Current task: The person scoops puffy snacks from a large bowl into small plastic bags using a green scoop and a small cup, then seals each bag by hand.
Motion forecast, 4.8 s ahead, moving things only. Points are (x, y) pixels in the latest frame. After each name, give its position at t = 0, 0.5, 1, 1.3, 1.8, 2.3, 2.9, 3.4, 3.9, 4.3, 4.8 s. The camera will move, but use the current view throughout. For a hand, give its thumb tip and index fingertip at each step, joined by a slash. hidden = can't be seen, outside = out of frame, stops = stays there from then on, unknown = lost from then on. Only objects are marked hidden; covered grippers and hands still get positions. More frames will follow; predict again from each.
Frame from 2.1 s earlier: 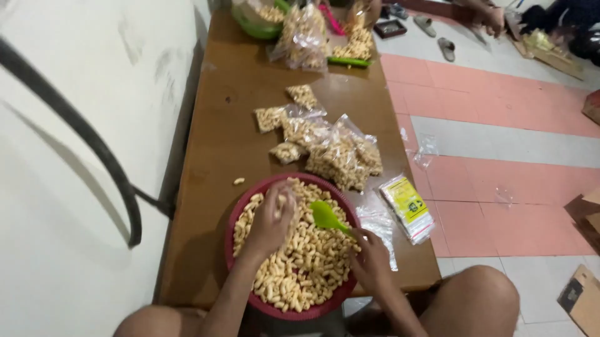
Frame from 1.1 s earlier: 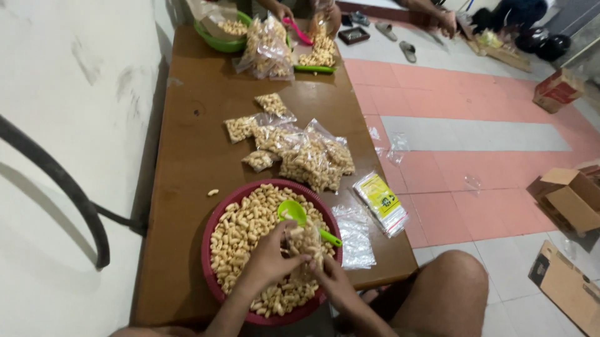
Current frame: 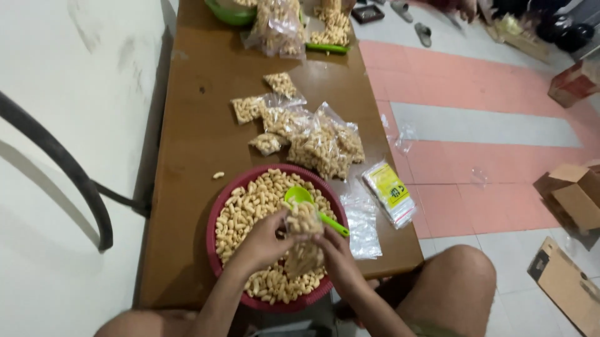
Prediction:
small clear bag full of puffy snacks: (303, 234) (305, 243) (304, 246) (306, 246) (306, 246) (305, 249) (306, 246) (316, 236) (317, 239) (317, 239) (320, 231)
left hand: (304, 240)/(291, 208) (300, 240)/(291, 216) (300, 241)/(296, 214) (308, 235)/(296, 211) (299, 237)/(295, 211) (303, 245)/(298, 214) (294, 226)/(296, 217) (306, 231)/(310, 220) (313, 235)/(318, 221) (312, 236)/(319, 224) (305, 227)/(308, 221)
right hand: (314, 236)/(310, 222) (323, 236)/(310, 236) (318, 240)/(308, 244) (320, 236)/(304, 240) (320, 237)/(308, 243) (321, 236)/(310, 242) (325, 237)/(322, 235) (333, 234)/(331, 231) (317, 241)/(319, 229) (318, 241)/(321, 233) (340, 228)/(342, 223)

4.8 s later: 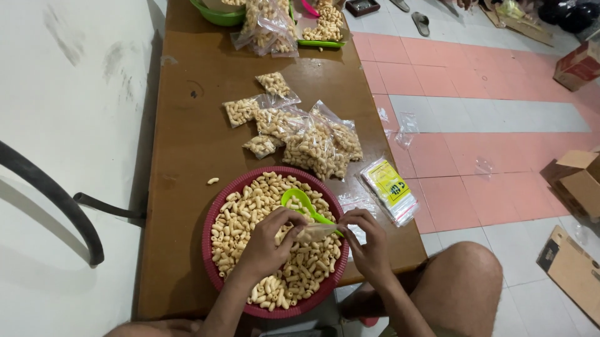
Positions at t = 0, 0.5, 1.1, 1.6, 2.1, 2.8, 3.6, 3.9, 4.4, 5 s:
small clear bag full of puffy snacks: (317, 234) (321, 245) (318, 246) (344, 245) (328, 238) (324, 242) (321, 243) (319, 237) (320, 234) (322, 170)
left hand: (302, 232)/(304, 225) (319, 249)/(317, 242) (298, 237)/(297, 238) (318, 263)/(316, 222) (313, 228)/(313, 220) (313, 235)/(313, 234) (313, 235)/(311, 234) (303, 230)/(307, 233) (307, 227)/(306, 226) (301, 219)/(300, 212)
right hand: (337, 230)/(339, 225) (324, 247)/(325, 245) (352, 249)/(349, 247) (367, 243)/(370, 236) (345, 226)/(344, 227) (338, 231)/(336, 230) (328, 233)/(327, 231) (337, 230)/(335, 230) (344, 228)/(337, 231) (374, 179)/(376, 164)

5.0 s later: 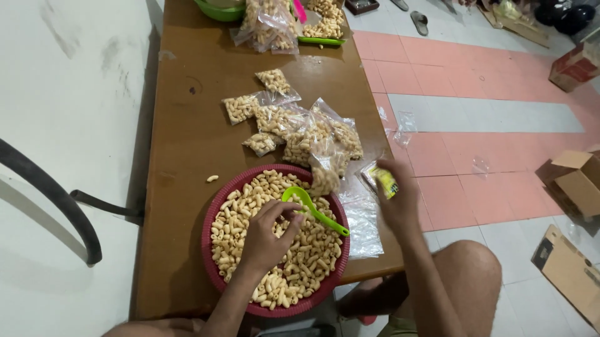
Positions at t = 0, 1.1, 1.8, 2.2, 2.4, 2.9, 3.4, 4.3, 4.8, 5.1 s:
small clear zip bag: hidden (308, 226) (290, 236) (292, 226) (299, 230) (306, 218) (284, 230) (267, 208) stops
left hand: (302, 217)/(300, 210) (303, 219)/(306, 199) (299, 214)/(297, 210) (310, 234)/(303, 211) (313, 251)/(305, 208) (289, 239)/(279, 226) (291, 267)/(283, 204) (277, 218)/(265, 199) stops
right hand: (376, 177)/(378, 162) (312, 245)/(306, 244) (310, 221)/(308, 209) (306, 226)/(304, 221) (313, 223)/(313, 224) (341, 207)/(340, 210) (304, 239)/(300, 238) (327, 221)/(327, 211) (328, 220)/(325, 213) (331, 224)/(331, 219)

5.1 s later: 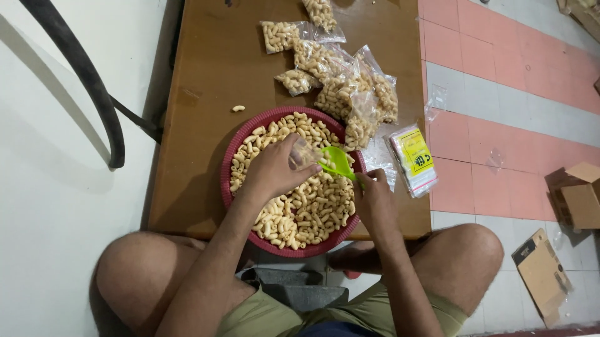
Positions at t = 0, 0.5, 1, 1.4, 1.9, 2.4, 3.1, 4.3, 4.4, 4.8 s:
green plastic scoop: (340, 164) (351, 149) (355, 150) (332, 160) (354, 142) (337, 149) (354, 134) (345, 144) (352, 137) (356, 135)
left hand: (312, 170)/(299, 148) (313, 173)/(301, 148) (320, 169)/(311, 138) (317, 167)/(308, 138) (319, 175)/(310, 147) (318, 161)/(309, 132) (319, 175)/(310, 149) (311, 169)/(307, 143) (313, 173)/(306, 147) (313, 166)/(305, 138)
right hand: (355, 184)/(354, 179) (372, 176)/(372, 165) (377, 173)/(374, 164) (346, 180)/(347, 171) (385, 173)/(384, 157) (359, 176)/(354, 161) (386, 167)/(383, 148) (367, 173)/(363, 158) (377, 172)/(374, 153) (387, 170)/(383, 148)

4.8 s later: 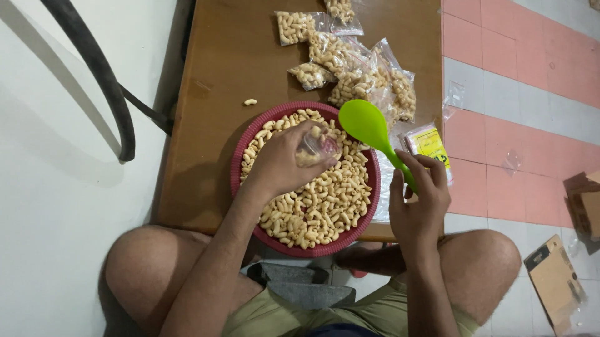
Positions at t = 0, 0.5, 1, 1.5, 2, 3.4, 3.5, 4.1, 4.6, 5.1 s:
green plastic scoop: (373, 134) (335, 147) (367, 135) (374, 134) (382, 138) (360, 114) (353, 120) (347, 127) (346, 133) (353, 118)
small clear zip bag: (317, 147) (307, 145) (316, 149) (313, 147) (295, 133) (321, 142) (322, 141) (322, 132) (316, 141) (319, 139)
left hand: (326, 164)/(319, 134) (329, 159)/(322, 126) (332, 169)/(322, 141) (333, 168)/(326, 135) (316, 150)/(306, 120) (339, 159)/(330, 134) (341, 156)/(329, 133) (336, 146)/(334, 117) (335, 153)/(324, 124) (334, 154)/(324, 130)
right hand: (403, 172)/(401, 149) (355, 176)/(350, 161) (385, 171)/(386, 154) (407, 176)/(404, 154) (406, 178)/(408, 157) (386, 147)/(382, 129) (387, 150)/(381, 133) (372, 158)/(363, 132) (368, 157)/(360, 141) (386, 149)/(381, 132)

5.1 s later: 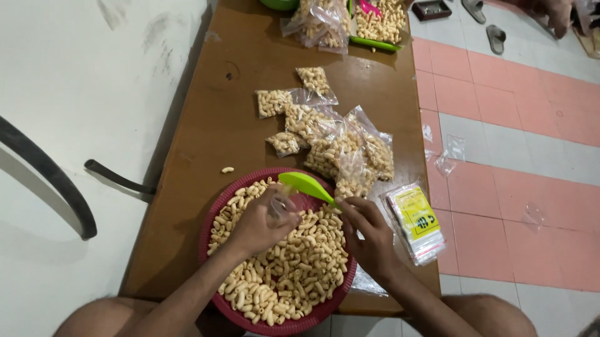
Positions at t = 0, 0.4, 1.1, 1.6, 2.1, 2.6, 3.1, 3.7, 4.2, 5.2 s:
green plastic scoop: (307, 186) (321, 181) (314, 190) (306, 186) (311, 184) (305, 217) (320, 185) (311, 189) (315, 188) (310, 209)
small clear zip bag: (280, 207) (274, 205) (276, 208) (278, 206) (274, 205) (277, 208) (279, 208) (278, 209) (271, 200) (266, 202)
left hand: (295, 221)/(287, 198) (292, 215)/(284, 193) (294, 217)/(286, 194) (297, 218)/(285, 199) (289, 215)/(283, 192) (291, 217)/(288, 193) (296, 222)/(288, 197) (292, 218)/(283, 191) (284, 207)/(278, 183) (284, 210)/(275, 180)
right hand: (346, 215)/(335, 199) (347, 218)/(335, 193) (342, 218)/(329, 199) (341, 219)/(327, 196) (340, 217)/(332, 196) (331, 236)/(318, 221) (349, 216)/(337, 196) (344, 225)/(336, 203) (345, 221)/(339, 200) (337, 225)/(329, 208)

